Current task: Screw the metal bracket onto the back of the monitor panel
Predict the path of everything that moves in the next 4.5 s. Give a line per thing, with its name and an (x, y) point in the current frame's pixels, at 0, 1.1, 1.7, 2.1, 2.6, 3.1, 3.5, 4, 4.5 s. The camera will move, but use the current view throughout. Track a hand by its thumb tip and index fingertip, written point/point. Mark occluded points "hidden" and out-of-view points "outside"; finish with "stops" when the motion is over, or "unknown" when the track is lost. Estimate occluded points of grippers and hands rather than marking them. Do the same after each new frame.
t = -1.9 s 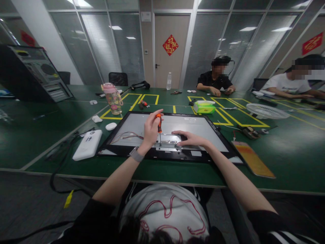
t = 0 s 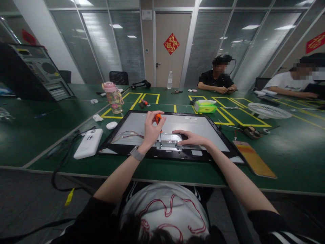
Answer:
orange and black screwdriver: (159, 126) (162, 125) (162, 125) (167, 127) (170, 127) (173, 129) (171, 129) (187, 148) (190, 136)
left hand: (164, 118)/(164, 114) (166, 120)/(166, 113) (167, 120)/(166, 112) (166, 119)/(163, 112) (168, 121)/(166, 114) (172, 124)/(171, 117) (170, 120)/(171, 116) (188, 152)/(192, 142) (184, 141)/(185, 140)

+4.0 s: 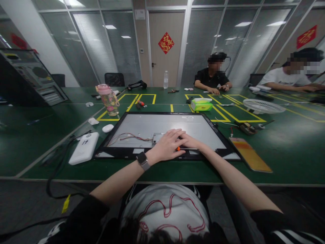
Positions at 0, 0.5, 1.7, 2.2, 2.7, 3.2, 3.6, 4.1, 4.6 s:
orange and black screwdriver: (181, 148) (183, 136) (156, 119) (134, 133) (131, 134) (126, 135) stops
left hand: (184, 152)/(188, 141) (180, 140)/(182, 139) (159, 120)/(156, 117) (132, 137)/(136, 137) (156, 146)/(160, 133) (156, 139)/(160, 130) (156, 141)/(159, 129) (154, 144)/(158, 134) (155, 145)/(159, 136)
right hand: (173, 142)/(167, 135) (175, 142)/(169, 135) (174, 142)/(169, 132) (177, 146)/(173, 133) (177, 146)/(174, 134) (176, 141)/(174, 132) (177, 141)/(175, 132) stops

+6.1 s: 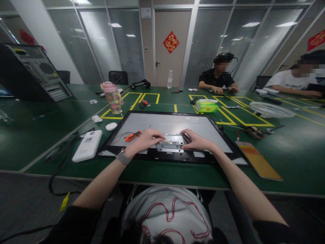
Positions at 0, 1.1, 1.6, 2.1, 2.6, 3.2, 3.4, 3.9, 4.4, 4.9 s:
orange and black screwdriver: (136, 135) (136, 135) (136, 135) (136, 135) (136, 135) (136, 135) (136, 135) (136, 135) (142, 132) (167, 131)
silver metal bracket: (171, 142) (171, 143) (171, 143) (171, 143) (176, 142) (179, 143) (179, 144) (170, 138) (170, 143) (171, 143)
left hand: (163, 140)/(165, 141) (162, 146)/(162, 149) (161, 146)/(161, 149) (162, 146)/(161, 149) (174, 147)/(176, 148) (179, 148)/(176, 148) (178, 147)/(176, 148) (178, 150)/(176, 150) (146, 130)/(143, 130) (163, 121)/(162, 125)
right hand: (182, 148)/(180, 136) (182, 148)/(180, 136) (182, 148)/(180, 136) (182, 149)/(180, 136) (182, 149)/(179, 136) (183, 148)/(180, 135) (182, 148)/(180, 136) (182, 148)/(179, 135) (182, 139)/(180, 133) (178, 138)/(170, 133)

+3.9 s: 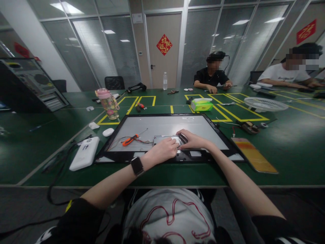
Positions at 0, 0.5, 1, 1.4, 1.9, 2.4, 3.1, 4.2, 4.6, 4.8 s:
orange and black screwdriver: (134, 138) (139, 136) (161, 133) (189, 117) (185, 129) (183, 131) (182, 132) (178, 130) stops
left hand: (175, 150)/(173, 151) (142, 134)/(140, 134) (158, 124)/(157, 127) (157, 127)/(159, 132) (158, 135)/(161, 135) (158, 135)/(161, 136) (158, 135)/(161, 136) (152, 140)/(161, 135) stops
right hand: (179, 149)/(176, 136) (178, 140)/(176, 134) (174, 139)/(165, 135) (191, 118)/(193, 115) (189, 121)/(188, 119) (186, 123)/(185, 121) (182, 127)/(183, 122) (176, 126)/(178, 119) (179, 125)/(179, 120) (183, 123)/(178, 117)

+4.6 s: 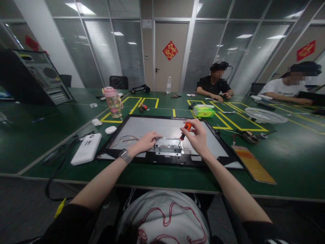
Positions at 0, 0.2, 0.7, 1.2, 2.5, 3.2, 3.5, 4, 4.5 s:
right hand: (183, 128)/(183, 123) (187, 127)/(182, 120) (187, 125)/(183, 118) (184, 127)/(183, 120) (186, 126)/(186, 124) (187, 126)/(184, 123) (188, 124)/(184, 120) (185, 126)/(183, 121) (184, 127)/(184, 125)

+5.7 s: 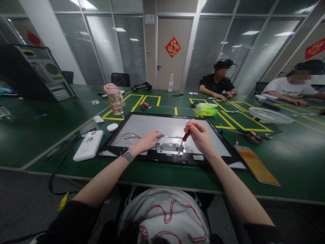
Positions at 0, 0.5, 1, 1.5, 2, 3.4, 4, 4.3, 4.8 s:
right hand: (189, 127)/(187, 127) (193, 122)/(189, 123) (193, 121)/(190, 120) (188, 125)/(190, 121) (186, 126)/(186, 121) (192, 122)/(189, 118) (189, 124)/(188, 120) (192, 124)/(191, 122) (191, 124)/(189, 122)

